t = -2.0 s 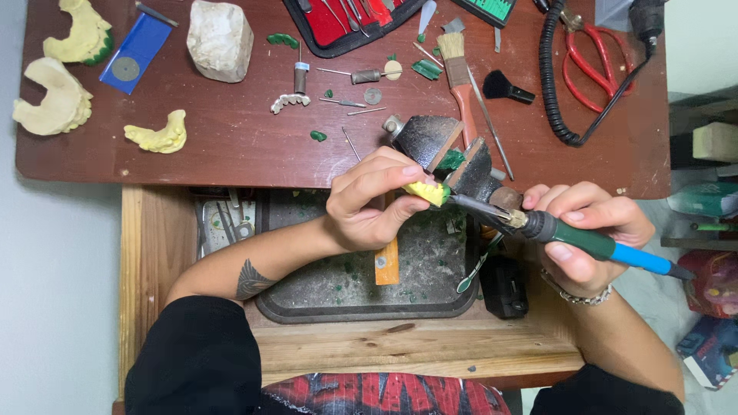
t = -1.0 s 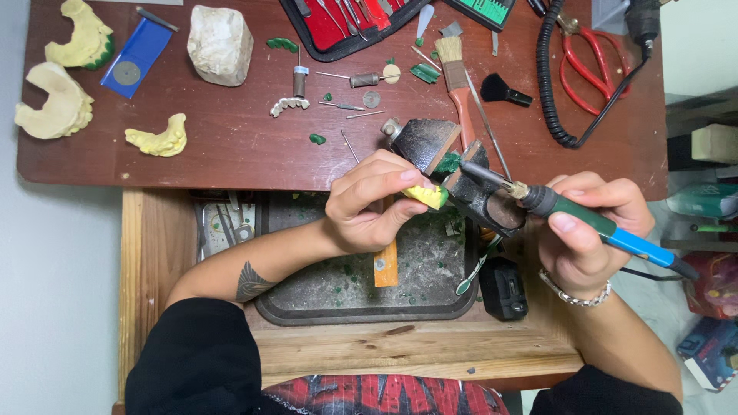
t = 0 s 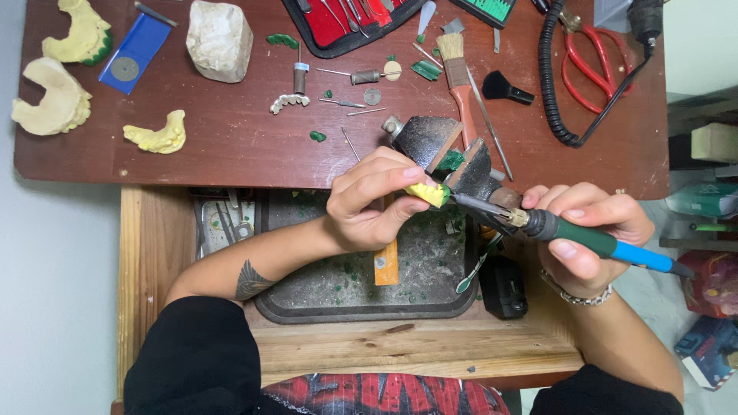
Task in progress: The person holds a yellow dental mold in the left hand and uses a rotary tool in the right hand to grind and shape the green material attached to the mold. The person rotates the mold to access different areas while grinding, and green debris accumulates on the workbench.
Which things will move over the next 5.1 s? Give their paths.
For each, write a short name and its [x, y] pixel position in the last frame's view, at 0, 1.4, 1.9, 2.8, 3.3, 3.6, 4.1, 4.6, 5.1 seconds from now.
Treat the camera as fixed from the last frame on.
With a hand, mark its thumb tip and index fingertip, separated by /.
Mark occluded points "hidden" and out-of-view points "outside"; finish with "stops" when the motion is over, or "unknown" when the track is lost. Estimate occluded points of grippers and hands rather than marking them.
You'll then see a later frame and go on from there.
green and blue soldering iron: [571, 234] [570, 233] [570, 232] [570, 235] [572, 236] [572, 235] [573, 234] [590, 224] [581, 216]
left hand: [425, 204]/[419, 175] [425, 203]/[419, 176] [423, 202]/[418, 176] [425, 203]/[419, 176] [426, 203]/[417, 176] [426, 203]/[419, 176] [427, 203]/[418, 176] [414, 199]/[398, 163] [421, 187]/[409, 151]
right hand: [557, 242]/[574, 221] [556, 241]/[574, 220] [555, 240]/[576, 219] [555, 244]/[574, 223] [555, 245]/[576, 225] [556, 244]/[577, 224] [556, 243]/[577, 222] [580, 232]/[594, 209] [568, 218]/[587, 205]

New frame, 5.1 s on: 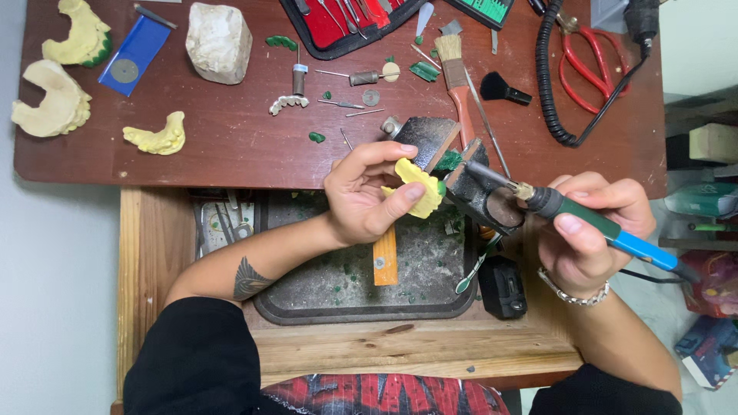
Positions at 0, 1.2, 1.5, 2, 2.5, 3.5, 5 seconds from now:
green and blue soldering iron: [579, 216] [568, 232] [568, 231] [568, 231] [568, 231] [569, 232] [576, 215]
left hand: [419, 187]/[408, 151] [423, 185]/[414, 151] [422, 186]/[413, 151] [423, 186]/[412, 152] [422, 186]/[412, 151] [422, 187]/[411, 153] [415, 169]/[416, 140]
right hand: [565, 218]/[584, 204] [554, 239]/[572, 218] [553, 239]/[571, 218] [554, 238]/[572, 217] [553, 238]/[573, 217] [554, 240]/[574, 219] [564, 219]/[582, 204]

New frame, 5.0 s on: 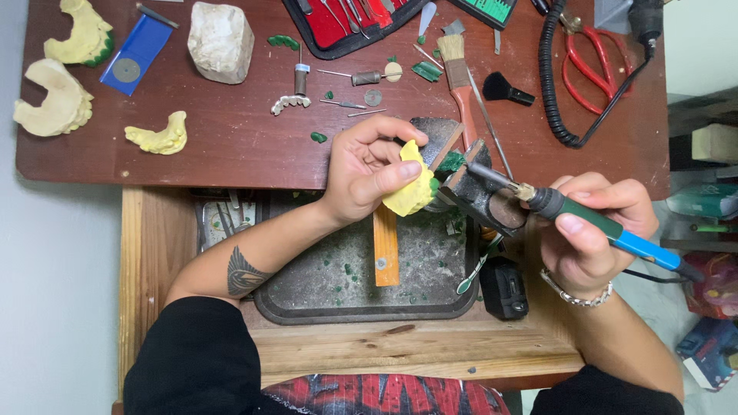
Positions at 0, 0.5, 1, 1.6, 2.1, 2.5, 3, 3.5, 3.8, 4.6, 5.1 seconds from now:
yellow dental mold with green wax: [414, 186] [414, 186] [414, 186] [414, 186] [414, 186] [414, 186] [413, 186] [406, 192] [398, 205] [396, 202] [403, 207]
green and blue soldering iron: [580, 216] [562, 229] [560, 228] [559, 226] [558, 226] [559, 226] [561, 229] [592, 226] [589, 223] [584, 220] [579, 216]
left hand: [418, 169]/[419, 140] [416, 168]/[415, 142] [418, 168]/[416, 142] [419, 167]/[415, 142] [418, 167]/[416, 142] [419, 168]/[417, 143] [418, 168]/[417, 142] [406, 169]/[407, 149] [400, 180]/[407, 163] [394, 178]/[405, 161] [391, 199]/[419, 166]
right hand: [567, 220]/[586, 205] [544, 241]/[567, 213] [540, 241]/[564, 214] [540, 240]/[565, 213] [538, 240]/[562, 213] [538, 239]/[564, 212] [539, 241]/[565, 214] [581, 237]/[597, 211] [577, 234]/[591, 209] [572, 227]/[589, 208] [567, 220]/[588, 205]

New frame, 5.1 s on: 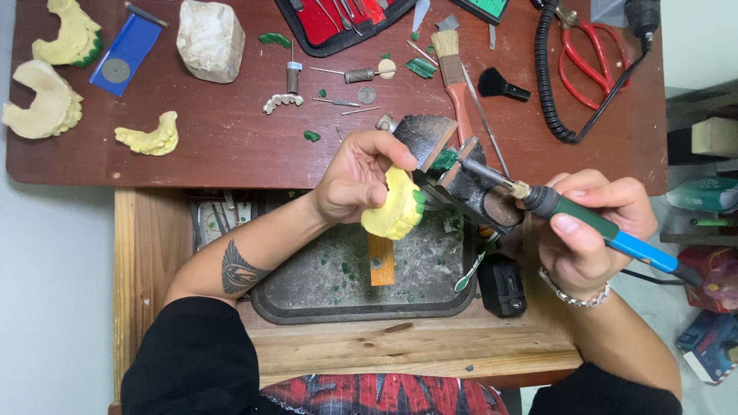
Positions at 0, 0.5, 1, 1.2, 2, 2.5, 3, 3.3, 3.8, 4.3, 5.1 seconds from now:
green and blue soldering iron: [573, 213] [575, 215] [555, 239] [553, 240] [550, 239] [550, 239] [550, 238] [550, 238] [550, 236] [575, 223] [572, 218]
left hand: [382, 199]/[411, 165] [393, 179]/[410, 177] [394, 184]/[410, 175] [395, 184]/[411, 175] [393, 183]/[414, 176] [394, 181]/[414, 177] [395, 182]/[414, 177] [394, 183]/[414, 176] [395, 183]/[414, 176] [393, 179]/[413, 177] [395, 174]/[411, 173]
right hand: [561, 218]/[582, 202] [563, 220]/[586, 204] [543, 253]/[564, 225] [536, 255]/[561, 226] [533, 257]/[557, 226] [533, 257]/[557, 226] [531, 254]/[556, 225] [532, 255]/[558, 227] [531, 254]/[557, 226] [570, 233]/[585, 210] [561, 220]/[582, 205]

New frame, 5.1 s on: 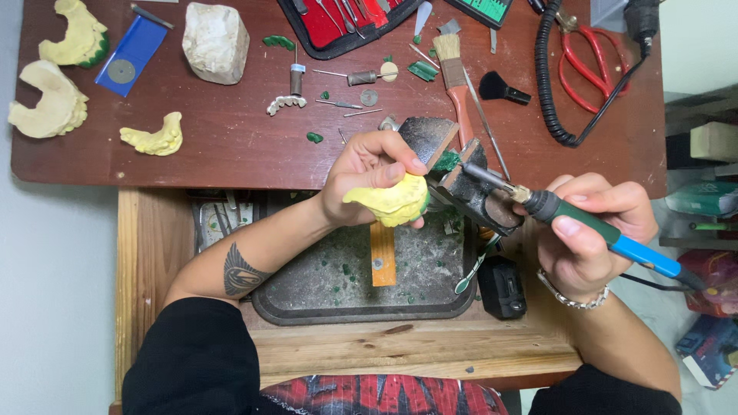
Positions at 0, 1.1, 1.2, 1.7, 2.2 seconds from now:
green and blue soldering iron: [574, 219] [551, 241] stops
right hand: [562, 221]/[584, 207] [532, 256]/[558, 228] stops

